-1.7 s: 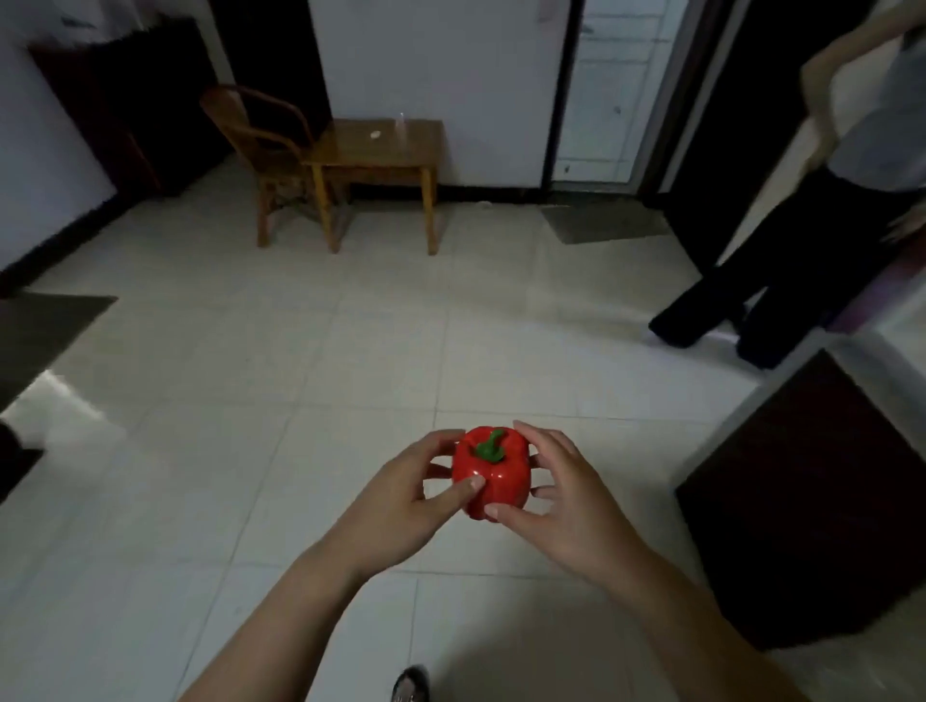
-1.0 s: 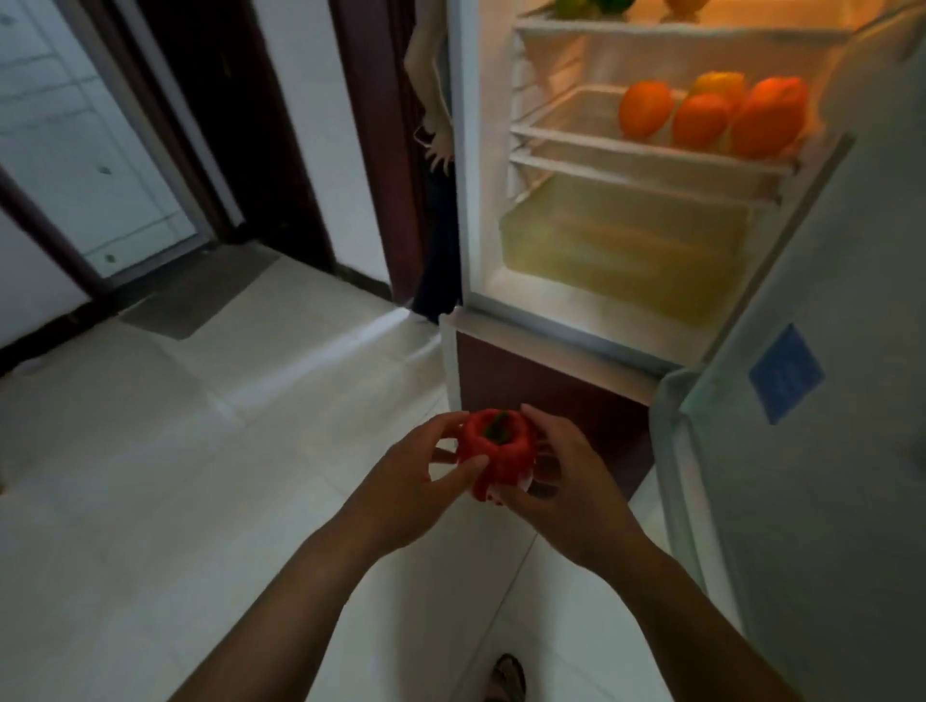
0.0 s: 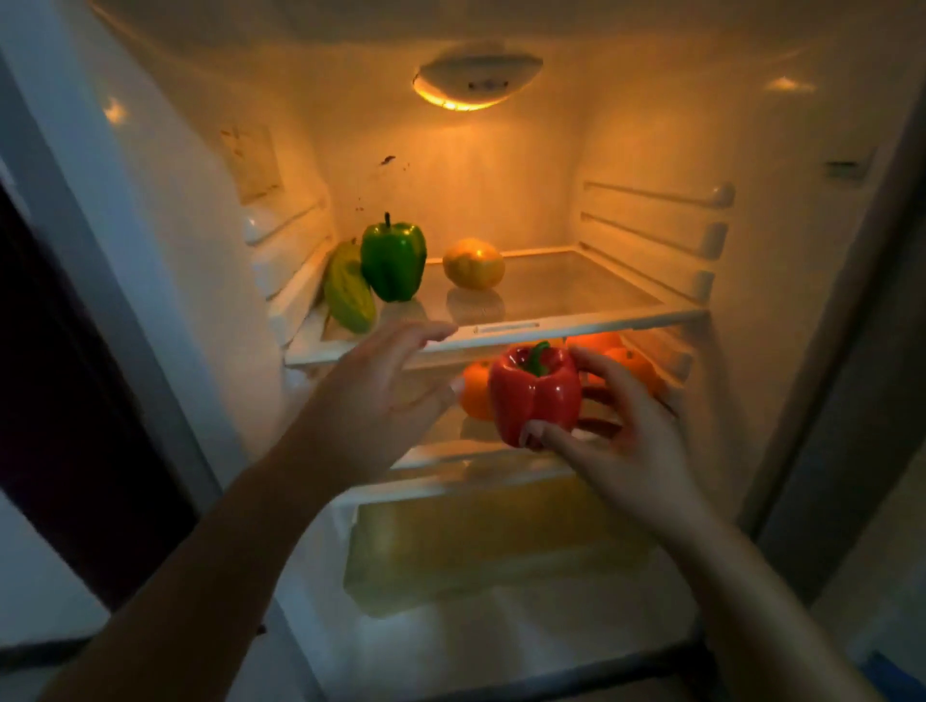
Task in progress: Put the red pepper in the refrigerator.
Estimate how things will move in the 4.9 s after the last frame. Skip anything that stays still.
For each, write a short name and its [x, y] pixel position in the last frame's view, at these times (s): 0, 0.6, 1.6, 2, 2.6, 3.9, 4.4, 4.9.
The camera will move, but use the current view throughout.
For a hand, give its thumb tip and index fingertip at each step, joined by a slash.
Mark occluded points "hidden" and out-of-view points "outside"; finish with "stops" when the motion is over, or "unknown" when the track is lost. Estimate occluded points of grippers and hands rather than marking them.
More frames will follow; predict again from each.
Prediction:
red bell pepper: [535, 394] [423, 278] [408, 284] stops
green bell pepper: [394, 261] [394, 261] [394, 261] [394, 261] [394, 261] [405, 247] [402, 237] [401, 234]
left hand: [464, 382]/[467, 325] [377, 289]/[366, 247] [387, 272]/[368, 230] [389, 174]/[375, 164] [391, 228]/[377, 217] [416, 237]/[392, 217] [414, 246]/[396, 218] [418, 256]/[400, 209]
right hand: [524, 434]/[562, 349] [414, 288]/[437, 229] [431, 270]/[452, 215] [456, 212]/[471, 186] [450, 205]/[456, 187] [460, 238]/[461, 227] [455, 246]/[456, 243] [459, 250]/[463, 234]

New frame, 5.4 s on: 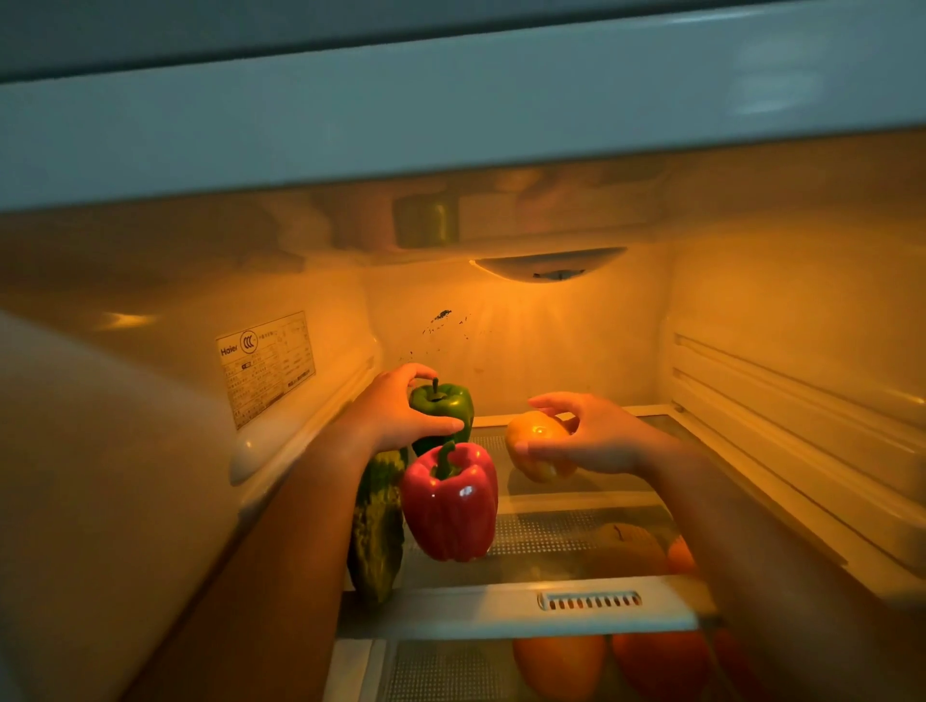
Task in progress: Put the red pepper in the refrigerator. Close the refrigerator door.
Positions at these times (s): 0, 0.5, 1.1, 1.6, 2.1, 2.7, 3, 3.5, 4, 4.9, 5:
left hand: [466, 425]/[441, 375] [478, 374]/[458, 345] [553, 523]/[552, 464] outside unknown
right hand: [514, 445]/[524, 398] [517, 432]/[530, 388] [616, 592]/[622, 520] outside unknown

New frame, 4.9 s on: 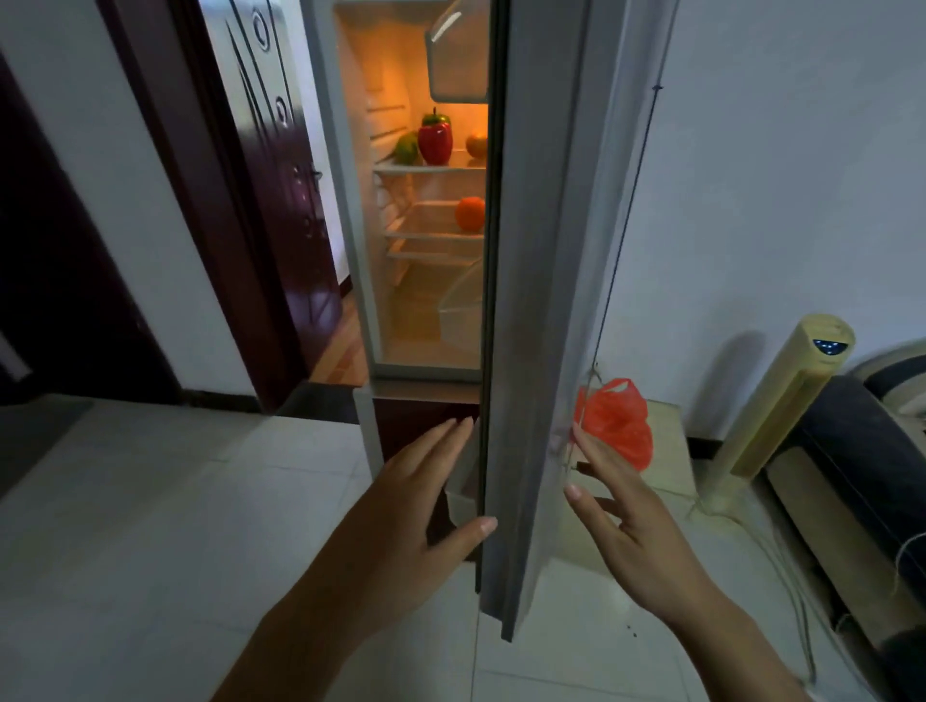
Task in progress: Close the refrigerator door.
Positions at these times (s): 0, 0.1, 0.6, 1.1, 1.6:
dark red refrigerator door: [550, 275] [545, 267] [520, 210] [510, 179] [532, 184]
left hand: [500, 518]/[474, 411] [454, 492]/[431, 387] [351, 342]/[325, 247] [341, 274]/[328, 216] [382, 230]/[377, 176]
right hand: [569, 489]/[571, 419] [516, 466]/[521, 402] [393, 332]/[412, 278] [390, 245]/[401, 206] [426, 234]/[433, 180]

